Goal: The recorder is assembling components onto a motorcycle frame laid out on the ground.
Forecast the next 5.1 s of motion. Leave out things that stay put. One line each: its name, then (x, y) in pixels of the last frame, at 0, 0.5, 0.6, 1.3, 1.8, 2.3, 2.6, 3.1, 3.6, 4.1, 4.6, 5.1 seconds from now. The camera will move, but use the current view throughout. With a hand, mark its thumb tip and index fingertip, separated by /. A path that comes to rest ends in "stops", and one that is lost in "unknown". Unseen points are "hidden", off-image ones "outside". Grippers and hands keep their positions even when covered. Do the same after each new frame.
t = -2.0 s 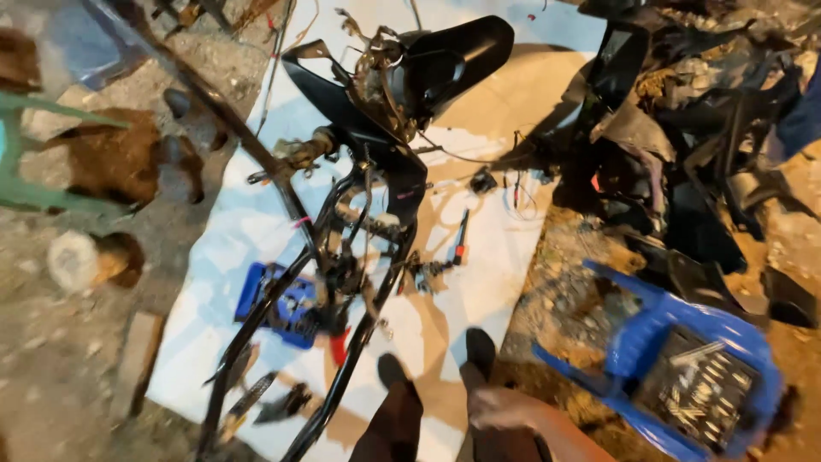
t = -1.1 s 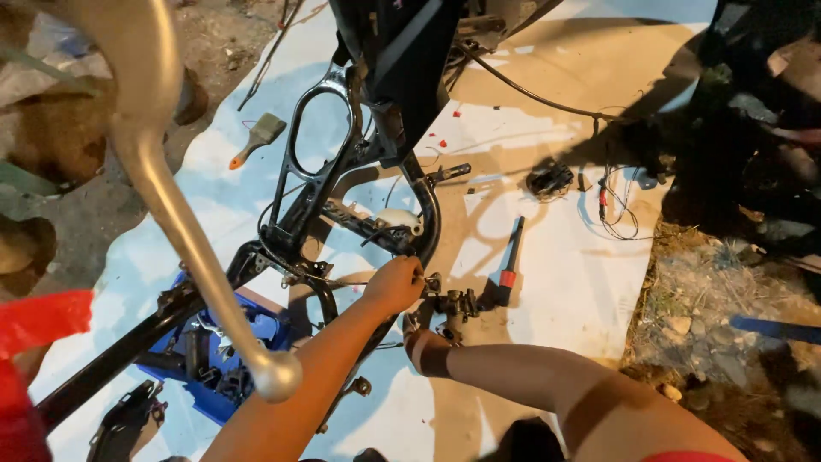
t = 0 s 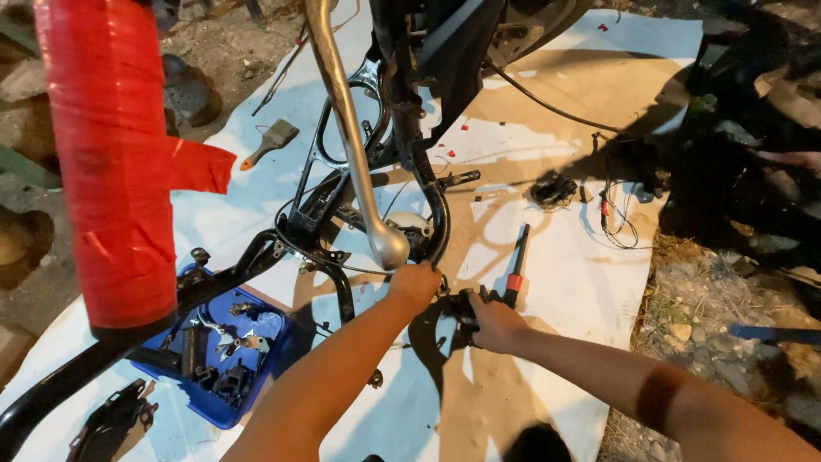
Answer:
metal carburetor with black intake and cables: (459, 312) (478, 286) (475, 283) (453, 330) (457, 322) (456, 324) (459, 330) (447, 317) (458, 328) (453, 335) (458, 325) (448, 315)
ratchet wrench with dark handle: (485, 300) (531, 292) (534, 291) (511, 316) (486, 275) (481, 280) (481, 280) (473, 311) (480, 281) (476, 292) (480, 290) (456, 296)
left hand: (423, 291)/(429, 278) (420, 269)/(398, 247) (421, 278)/(402, 255) (423, 288)/(437, 301) (419, 278)/(439, 301) (419, 281)/(441, 303) (430, 295)/(438, 305) (426, 290)/(432, 297) (433, 297)/(433, 307) (419, 280)/(443, 307) (420, 282)/(437, 297) (420, 275)/(426, 299)
right hand: (472, 334)/(472, 293) (508, 286)/(499, 281) (510, 287)/(499, 281) (499, 321)/(476, 303) (473, 283)/(461, 274) (466, 286)/(457, 273) (467, 286)/(462, 281) (454, 294)/(442, 307) (469, 286)/(482, 297) (462, 299)/(474, 299) (465, 300)/(458, 292) (448, 307)/(464, 305)

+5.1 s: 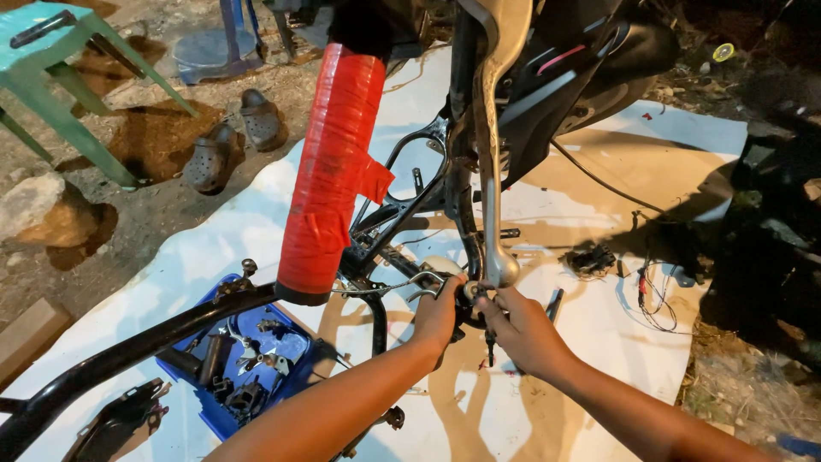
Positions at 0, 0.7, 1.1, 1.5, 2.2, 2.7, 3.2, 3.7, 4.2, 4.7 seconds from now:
metal carburetor with black intake and cables: (475, 317) (482, 325) (480, 334) (477, 346) (483, 336) (482, 340) (477, 346) stops
ratchet wrench with dark handle: (488, 296) (495, 298) (501, 304) (498, 309) (494, 295) (497, 301) (497, 313) (497, 306) stops
left hand: (460, 274)/(458, 300) (467, 279)/(466, 296) (470, 286)/(473, 301) (477, 291)/(479, 314) (476, 310)/(468, 302) (476, 308)/(471, 311) (476, 311)/(473, 312) (473, 297)/(472, 323) (473, 293)/(471, 327) (468, 291)/(475, 316)
right hand: (480, 303)/(491, 307) (499, 300)/(515, 326) (505, 305)/(526, 314) (504, 311)/(527, 313) (500, 298)/(531, 314) (508, 303)/(525, 317) (505, 314)/(508, 321) (507, 311)/(522, 325) (506, 306)/(515, 320) (505, 300)/(509, 312)

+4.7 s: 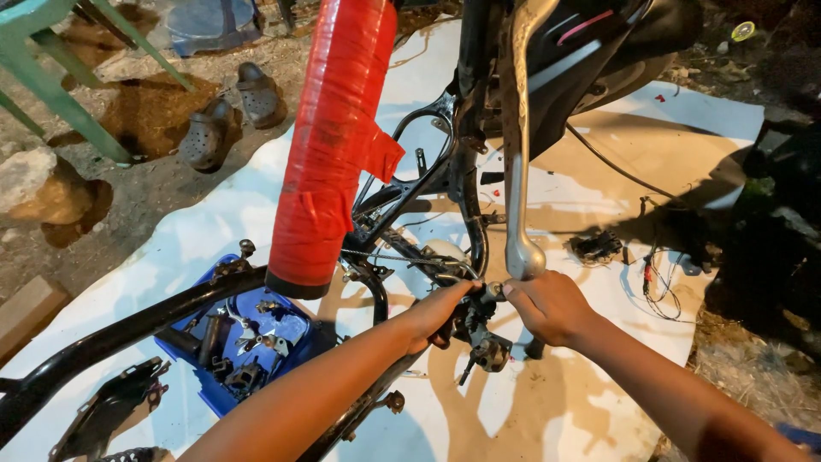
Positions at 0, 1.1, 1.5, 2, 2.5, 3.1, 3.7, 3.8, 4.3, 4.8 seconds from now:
metal carburetor with black intake and cables: (481, 338) (488, 323) (491, 326) (482, 331) (476, 338) (477, 309) (478, 318) stops
ratchet wrench with dark handle: (502, 291) (507, 278) (508, 273) (510, 281) (504, 288) (499, 275) stops
left hand: (473, 280)/(479, 305) (484, 294)/(474, 293) (484, 275)/(488, 302) (482, 275)/(490, 306) (479, 284)/(486, 311) (477, 272)/(456, 272) (464, 268)/(466, 285) (460, 268)/(472, 287) (468, 275)/(469, 288) (471, 277)/(467, 285)
right hand: (510, 290)/(514, 303) (513, 282)/(511, 277) (513, 278)/(513, 277) (512, 280)/(510, 284) (505, 284)/(509, 288) (498, 269)/(508, 306) (492, 281)/(493, 288) (491, 281)/(495, 291) (498, 278)/(509, 304) (499, 281)/(494, 297)

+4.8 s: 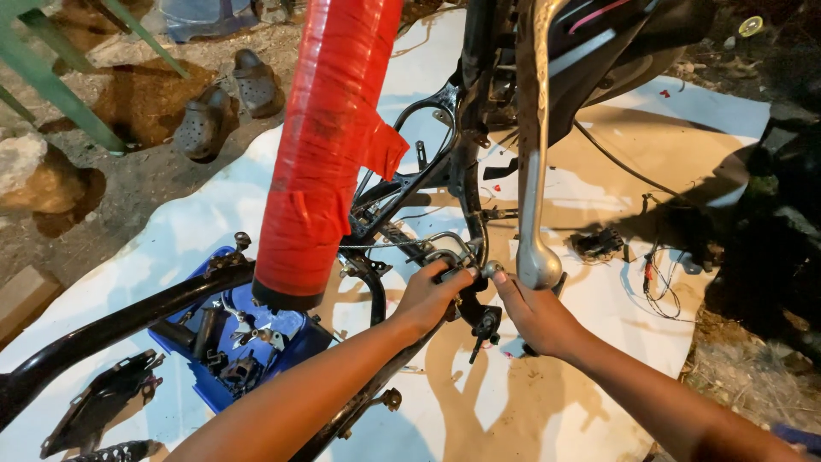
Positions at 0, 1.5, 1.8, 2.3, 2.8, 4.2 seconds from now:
metal carburetor with black intake and cables: (477, 312) (471, 329) (471, 334) (476, 347) (473, 320) (470, 319)
ratchet wrench with dark handle: (496, 273) (494, 284) (496, 287) (511, 302) (493, 278) (483, 274)
left hand: (472, 272)/(468, 281) (467, 270)/(472, 296) (473, 272)/(471, 300) (493, 289)/(486, 319) (473, 266)/(471, 289) (460, 265)/(459, 283)
right hand: (501, 277)/(496, 293) (495, 290)/(498, 300) (500, 295)/(498, 291) (517, 307)/(492, 290) (494, 285)/(500, 299) (485, 273)/(497, 308)

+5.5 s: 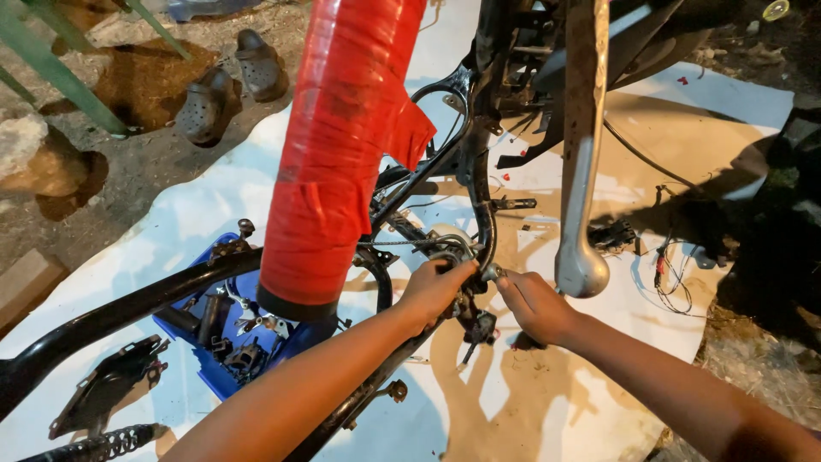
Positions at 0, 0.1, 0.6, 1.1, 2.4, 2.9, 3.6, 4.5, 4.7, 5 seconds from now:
metal carburetor with black intake and cables: (471, 317) (470, 308) (470, 319) (469, 339) (461, 324) (467, 344) (471, 307) (469, 311) (468, 318) (462, 325)
ratchet wrench with dark handle: (498, 275) (491, 268) (489, 274) (503, 292) (488, 277) (508, 302) (496, 270) (491, 266) (492, 272) (494, 279)
left hand: (476, 265)/(469, 284) (471, 258)/(464, 274) (464, 263)/(465, 287) (476, 277)/(479, 305) (466, 265)/(468, 287) (488, 290)/(482, 311) (481, 277)/(465, 278) (469, 265)/(467, 273) (469, 264)/(478, 290) (474, 276)/(478, 298)
right hand: (498, 286)/(496, 295) (493, 270)/(503, 300) (490, 277)/(503, 303) (504, 296)/(502, 299) (490, 278)/(501, 307) (511, 311)/(503, 301) (499, 272)/(503, 299) (495, 269)/(498, 293) (499, 275)/(499, 288) (499, 284)/(493, 288)

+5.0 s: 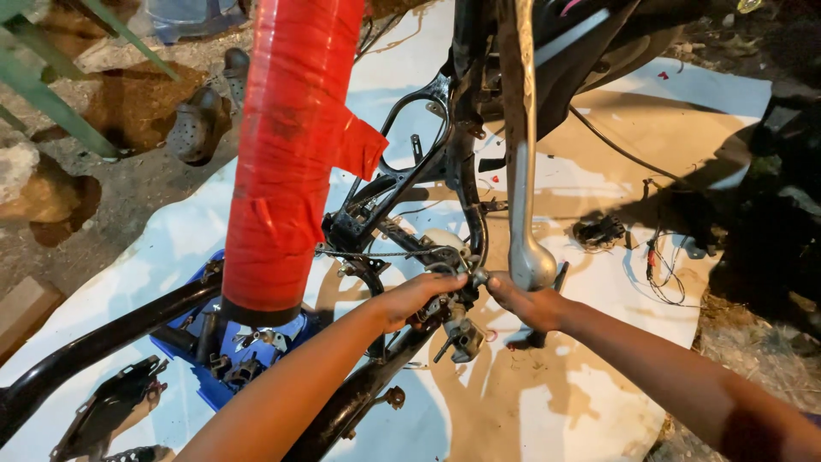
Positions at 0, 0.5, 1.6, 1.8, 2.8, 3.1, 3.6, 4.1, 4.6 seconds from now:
metal carburetor with black intake and cables: (457, 325) (470, 324) (507, 355) (513, 359) (533, 385) outside outside outside outside
ratchet wrench with dark handle: (488, 278) (501, 302) (558, 307) (557, 312) outside outside outside outside hidden
left hand: (466, 275)/(471, 298) (472, 282)/(477, 296) (510, 321)/(507, 332) (513, 323)/(525, 331) (534, 342)/(547, 351) (548, 422)/(564, 446) outside outside (525, 440)/(556, 460)
right hand: (492, 283)/(487, 287) (506, 268)/(503, 291) (543, 312)/(536, 318) (565, 324)/(552, 329) (691, 452)/(681, 438) outside outside outside outside

